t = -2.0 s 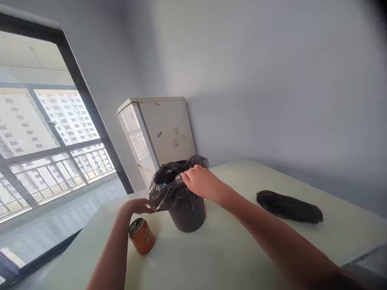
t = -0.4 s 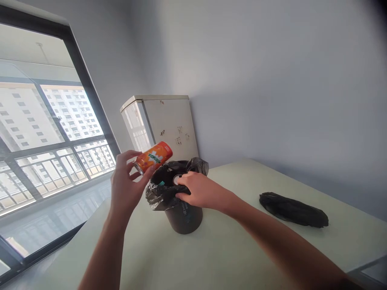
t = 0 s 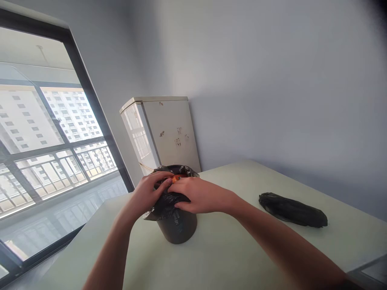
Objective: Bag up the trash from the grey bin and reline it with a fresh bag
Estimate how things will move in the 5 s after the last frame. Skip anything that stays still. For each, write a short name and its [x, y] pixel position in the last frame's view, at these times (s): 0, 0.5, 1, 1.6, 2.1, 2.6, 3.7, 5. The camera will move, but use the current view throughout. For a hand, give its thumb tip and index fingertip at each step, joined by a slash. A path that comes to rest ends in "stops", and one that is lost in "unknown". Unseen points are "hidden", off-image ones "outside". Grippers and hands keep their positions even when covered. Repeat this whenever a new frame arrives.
orange drink can: [175, 179] [170, 186] [170, 186] [170, 186] [170, 186] hidden hidden hidden
black bag with trash: [169, 198] [168, 195] [169, 195] [162, 188] [159, 184] [160, 167] [167, 178] [159, 171]
left hand: [170, 177]/[173, 173] [153, 173]/[158, 180] [156, 195]/[156, 194] [129, 172]/[128, 171] [114, 173]/[109, 162] unknown
right hand: [178, 206]/[171, 201] [180, 169]/[182, 168] [183, 168]/[191, 177] [196, 161]/[199, 158] [201, 156]/[201, 147] [208, 143]/[210, 144] [178, 166]/[182, 166] [178, 183]/[183, 178]

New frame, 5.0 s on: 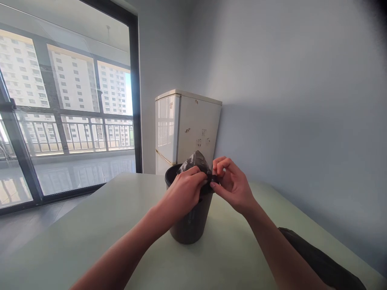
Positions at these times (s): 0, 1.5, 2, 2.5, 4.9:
black bag with trash: [196, 164] [190, 173] [198, 177] [210, 183] [247, 202]
left hand: [200, 179]/[204, 190] [171, 163]/[177, 162] [201, 180]/[208, 177] [209, 177]/[219, 179] [193, 173]/[190, 182]
right hand: [214, 183]/[220, 179] [215, 175]/[222, 185] [206, 177]/[205, 184] [205, 186]/[206, 190] [278, 204]/[285, 207]

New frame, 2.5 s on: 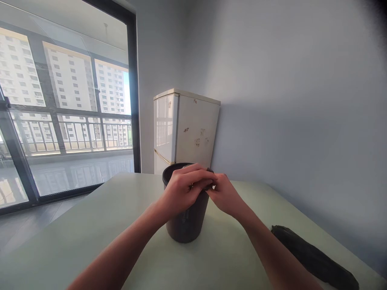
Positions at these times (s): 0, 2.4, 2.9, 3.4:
black bag with trash: [207, 182] [245, 201] [238, 205] [238, 205]
fresh black bin liner: [314, 259] [314, 259] [284, 255] [193, 205]
left hand: [207, 176]/[217, 178] [191, 172]/[188, 181] [191, 173]/[188, 182] [216, 197]/[216, 167]
right hand: [203, 185]/[204, 190] [275, 202]/[282, 205] [283, 233]/[288, 235] [238, 183]/[236, 172]

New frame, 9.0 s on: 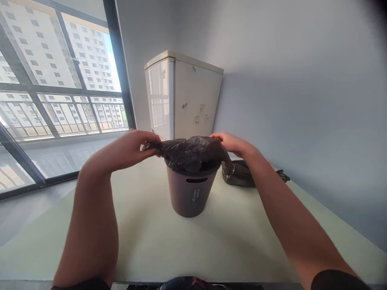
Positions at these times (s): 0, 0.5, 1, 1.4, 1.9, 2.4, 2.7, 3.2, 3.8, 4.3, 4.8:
grey plastic bin: [191, 188] [191, 188] [191, 188] [191, 188] [191, 188] [191, 188] [191, 194] [193, 179] [204, 165] stops
black bag with trash: [242, 174] [242, 174] [242, 174] [242, 174] [242, 174] [242, 174] [242, 174] [242, 174] [242, 174] [245, 177] [235, 207]
fresh black bin liner: [192, 152] [188, 162] [193, 169] [193, 166] [191, 170] [192, 172] [188, 169] [190, 159] [201, 147] [205, 148] [205, 148]
left hand: [161, 153]/[165, 154] [150, 180]/[156, 184] [160, 180]/[166, 178] [163, 148]/[172, 144] unknown
right hand: [210, 151]/[209, 148] [217, 156]/[212, 145] [231, 188]/[225, 190] [220, 141]/[216, 141] [206, 158]/[206, 160] [220, 138]/[219, 142] [200, 190]/[201, 180] [200, 171]/[199, 163] [210, 156]/[205, 145] [242, 172]/[235, 163] [221, 200]/[218, 186]

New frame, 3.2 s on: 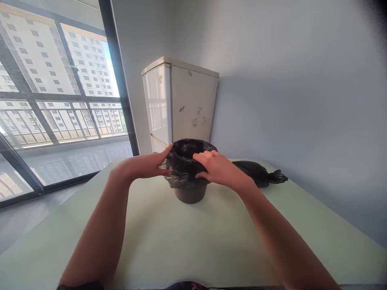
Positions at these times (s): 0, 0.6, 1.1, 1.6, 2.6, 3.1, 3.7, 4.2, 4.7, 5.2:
grey plastic bin: [190, 182] [201, 168] [201, 167] [201, 167] [217, 172] [238, 170] [236, 172] [237, 168] stops
black bag with trash: [254, 173] [254, 173] [243, 178] [234, 209] [210, 215] [205, 213] [198, 215] [183, 206] [166, 194] [177, 194]
fresh black bin liner: [188, 162] [198, 150] [202, 151] [202, 151] [213, 153] [238, 154] [235, 155] [240, 152] stops
right hand: [198, 174]/[196, 166] [207, 158]/[202, 147] [240, 173]/[234, 164] [220, 202]/[217, 188] [239, 151]/[226, 148] [252, 153]/[245, 148] [247, 157]/[237, 148] [221, 171]/[216, 164] [204, 192]/[205, 193] [195, 194]/[204, 188]

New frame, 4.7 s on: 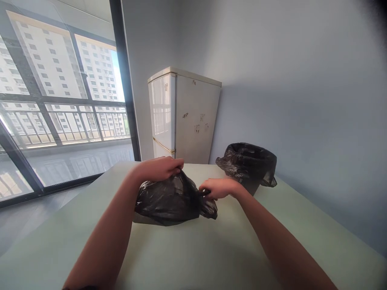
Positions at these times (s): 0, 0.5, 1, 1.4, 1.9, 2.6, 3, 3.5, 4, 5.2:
black bag with trash: [171, 201] [182, 201] [171, 202] [180, 205] [192, 200] [182, 199] [190, 193] [182, 218] [183, 220] [180, 204]
left hand: [178, 170]/[176, 174] [177, 173]/[175, 176] [180, 166]/[178, 169] [179, 172]/[178, 175] [189, 195]/[190, 191] [180, 165]/[188, 164] [166, 160]/[176, 161] [186, 186]/[188, 188] [165, 178]/[178, 177] [164, 172]/[173, 166]
right hand: [208, 200]/[209, 201] [198, 202]/[208, 195] [197, 201]/[204, 203] [190, 195]/[197, 197] [208, 154]/[209, 163] [195, 169]/[197, 178] [204, 159]/[207, 171] [205, 155]/[209, 167] [206, 182]/[201, 180] [201, 177]/[193, 176]

